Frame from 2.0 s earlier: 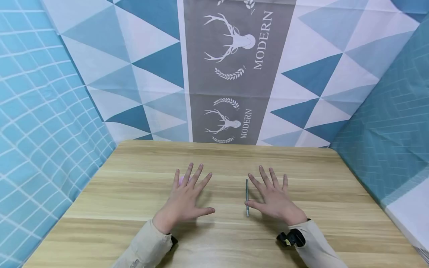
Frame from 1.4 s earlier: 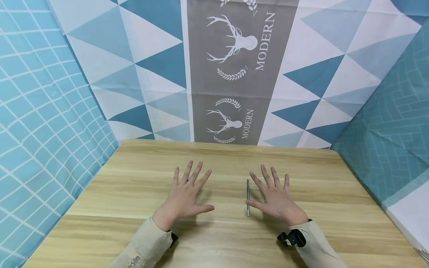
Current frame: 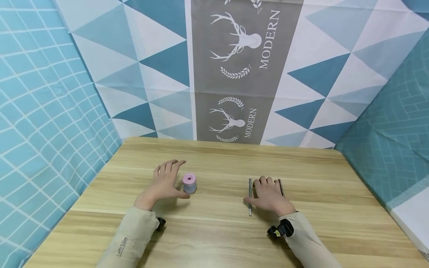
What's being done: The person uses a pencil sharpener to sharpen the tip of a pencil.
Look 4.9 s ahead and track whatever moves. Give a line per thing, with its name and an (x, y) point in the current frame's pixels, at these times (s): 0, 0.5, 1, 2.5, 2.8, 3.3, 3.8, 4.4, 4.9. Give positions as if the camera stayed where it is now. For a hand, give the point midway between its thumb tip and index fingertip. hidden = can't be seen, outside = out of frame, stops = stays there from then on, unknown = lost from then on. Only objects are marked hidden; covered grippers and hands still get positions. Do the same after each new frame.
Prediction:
light blue and pink pencil sharpener: (190, 183) (191, 182) (191, 183) (215, 189) (214, 189) (212, 190) (216, 193) (216, 194) (217, 197)
teal striped pencil: (250, 196) (250, 196) (252, 192) (243, 185) (240, 186) (237, 188) (236, 191) (232, 194) (238, 199)
left hand: (182, 179) (186, 182) (187, 182) (212, 187) (212, 187) (210, 187) (214, 191) (215, 193) (217, 196)
right hand: (246, 194) (248, 197) (251, 199) (246, 189) (241, 187) (238, 190) (236, 194) (236, 197) (237, 203)

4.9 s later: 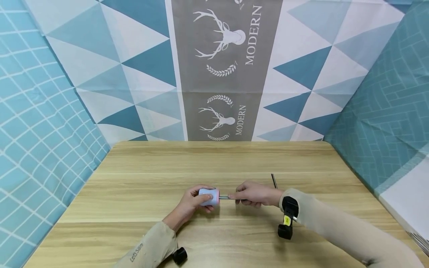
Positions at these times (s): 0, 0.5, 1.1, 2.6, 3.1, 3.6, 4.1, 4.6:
teal striped pencil: (231, 197) (229, 193) (222, 193) (229, 193) (231, 195) (235, 194) (229, 194) (225, 194)

